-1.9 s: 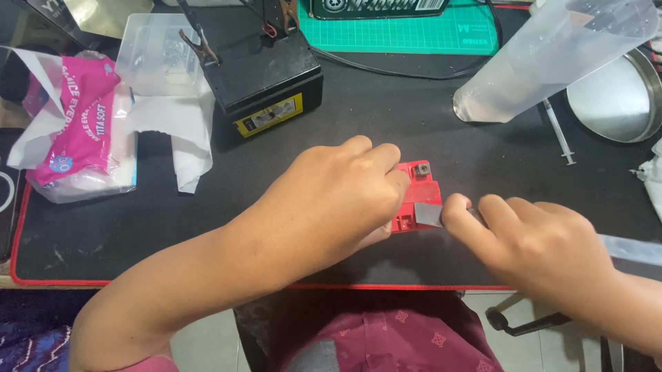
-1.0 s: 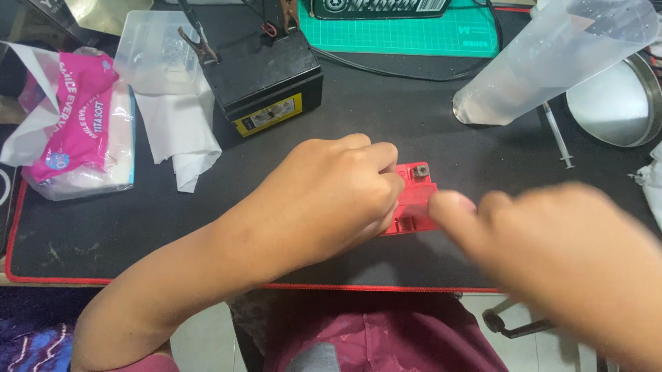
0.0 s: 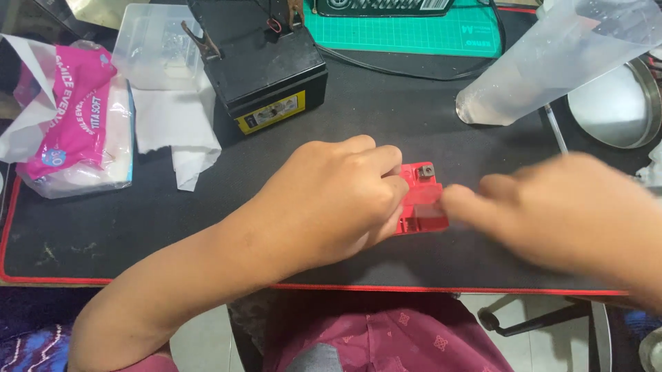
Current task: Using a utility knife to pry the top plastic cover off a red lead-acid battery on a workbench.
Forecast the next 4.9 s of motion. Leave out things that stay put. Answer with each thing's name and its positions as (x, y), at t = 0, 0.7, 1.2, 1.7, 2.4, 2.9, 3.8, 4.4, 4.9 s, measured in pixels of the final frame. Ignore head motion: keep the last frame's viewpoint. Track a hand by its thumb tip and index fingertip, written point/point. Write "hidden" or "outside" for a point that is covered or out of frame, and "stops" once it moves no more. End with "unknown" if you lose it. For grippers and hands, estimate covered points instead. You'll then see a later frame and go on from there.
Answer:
red lead-acid battery: (415, 196) (417, 195) (417, 194) (417, 195) (399, 199) (398, 200) (399, 198) (384, 199) (389, 210)
steel ruler: (434, 215) (423, 212) (604, 273) (474, 184) (463, 177) (462, 182) (450, 171) (437, 208) (409, 255)
left hand: (392, 196)/(364, 208) (390, 208)/(370, 203) (394, 201)/(370, 209) (398, 198)/(372, 204) (419, 241)/(433, 160) (418, 239)/(431, 160) (418, 235)/(434, 160) (375, 143)/(414, 163) (384, 279)/(351, 179)
right hand: (502, 212)/(476, 207) (513, 230)/(474, 221) (490, 211)/(465, 214) (477, 200)/(498, 208) (473, 191)/(510, 204) (476, 196)/(510, 200) (461, 175)/(502, 197) (454, 220)/(461, 201) (440, 239)/(442, 242)

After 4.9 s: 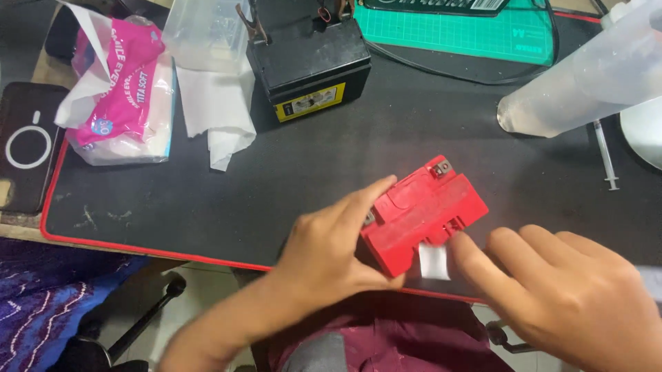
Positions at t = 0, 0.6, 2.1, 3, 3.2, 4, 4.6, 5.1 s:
red lead-acid battery: (423, 215) (425, 220) (429, 221) (427, 218) (427, 220) (430, 224) stops
steel ruler: (439, 262) (479, 269) (592, 195) (582, 224) (588, 239) (616, 240) (420, 273) (601, 297)
left hand: (410, 283)/(388, 180) (416, 290)/(388, 194) (417, 281)/(398, 200) (421, 283)/(394, 197) (426, 286)/(393, 198) (420, 286)/(397, 201) (424, 290)/(393, 199) (419, 281)/(395, 201)
right hand: (474, 250)/(475, 253) (458, 256)/(479, 260) (477, 235)/(464, 234) (455, 239)/(463, 244) (447, 247)/(467, 250) (477, 244)/(470, 259) (470, 262)/(464, 273) (426, 277)/(464, 278)

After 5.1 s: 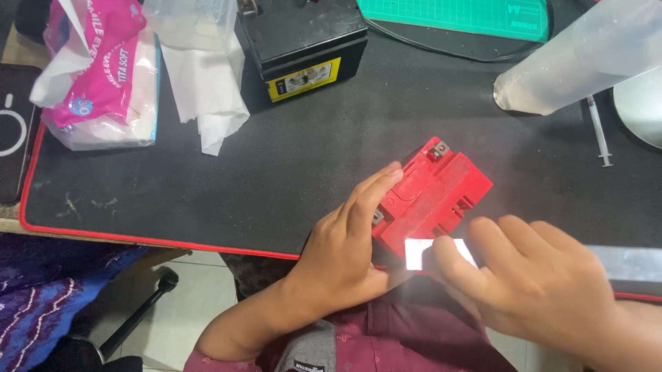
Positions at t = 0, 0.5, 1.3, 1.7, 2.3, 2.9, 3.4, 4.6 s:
steel ruler: (602, 261) (598, 237) (558, 294) (605, 269) (418, 252) (615, 277) (615, 304) (468, 264)
left hand: (417, 258)/(393, 176) (426, 258)/(393, 177) (424, 256)/(388, 173) (428, 266)/(389, 175) (428, 257)/(389, 177) (428, 256)/(385, 178) (433, 248)/(383, 176) (430, 265)/(383, 178)
right hand: (425, 252)/(464, 252) (466, 234)/(457, 239) (433, 269)/(454, 279) (478, 248)/(446, 252) (458, 263)/(441, 245) (492, 247)/(453, 248) (489, 258)/(451, 257) (493, 253)/(460, 244)

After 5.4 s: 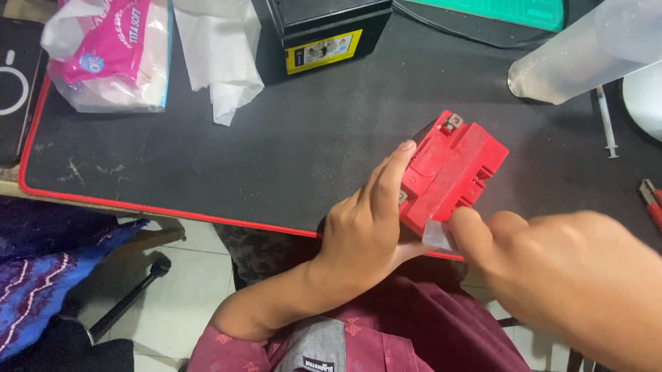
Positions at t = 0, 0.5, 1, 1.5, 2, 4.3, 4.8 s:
red lead-acid battery: (451, 176) (453, 175) (454, 178) (456, 179) (459, 169) (463, 160) (461, 164)
steel ruler: (441, 237) (446, 239) (456, 244) (642, 206) outside (565, 163) (565, 163)
red utility knife: (655, 210) (655, 210) (655, 210) (655, 210) (655, 210) (591, 229) (563, 219)
left hand: (456, 242)/(404, 155) (440, 250)/(404, 153) (432, 214)/(404, 154) (430, 253)/(423, 148) (447, 246)/(416, 151) (451, 237)/(435, 146) (448, 237)/(435, 151)
right hand: (488, 258)/(498, 251) (445, 256)/(479, 222) (440, 252)/(475, 233) (444, 248)/(430, 197) (449, 245)/(449, 187) (633, 249)/(603, 204) (586, 222)/(537, 188)

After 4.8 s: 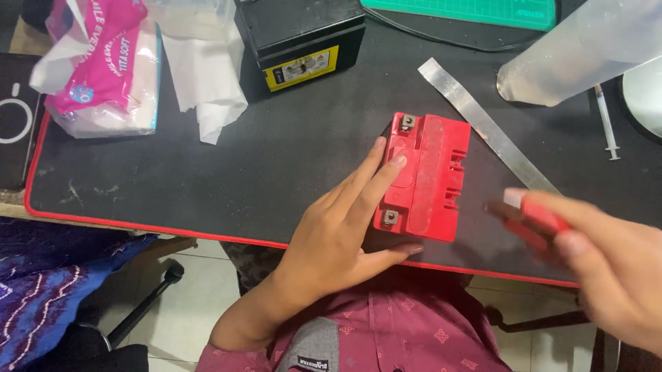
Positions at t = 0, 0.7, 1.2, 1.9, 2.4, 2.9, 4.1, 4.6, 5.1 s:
red utility knife: (543, 227) (378, 282) (368, 280) (376, 257) (381, 259) (399, 265) (561, 276) (532, 247) (502, 213)
left hand: (421, 248)/(397, 164) (381, 324)/(409, 277) (351, 322)/(388, 272) (354, 272)/(410, 221) (364, 269)/(406, 229) (386, 301)/(416, 239) (510, 273)/(564, 263) (430, 266)/(403, 225) (432, 238)/(409, 158)
right hand: (566, 231)/(517, 195) (407, 308)/(416, 259) (385, 328)/(406, 297) (391, 313)/(393, 292) (395, 276)/(403, 258) (402, 304)/(423, 261) (565, 279)/(536, 245) (516, 267)/(522, 213) (480, 228)/(513, 187)

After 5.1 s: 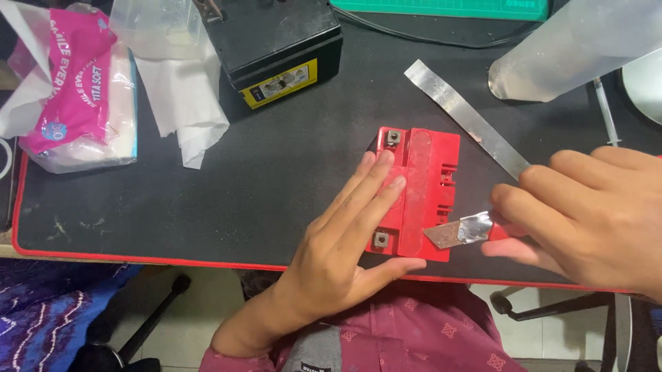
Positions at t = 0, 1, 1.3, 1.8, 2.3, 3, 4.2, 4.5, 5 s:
red utility knife: (501, 227) (490, 237) (495, 225) (499, 212) (482, 227) (506, 236) (483, 236) stops
right hand: (478, 245)/(511, 200) (472, 257)/(485, 219) (479, 245)/(513, 203) (476, 231)/(532, 193) (472, 242)/(479, 208) (486, 241)/(489, 264) (459, 243)/(502, 273) (461, 245)/(505, 264) (459, 250)/(502, 280)

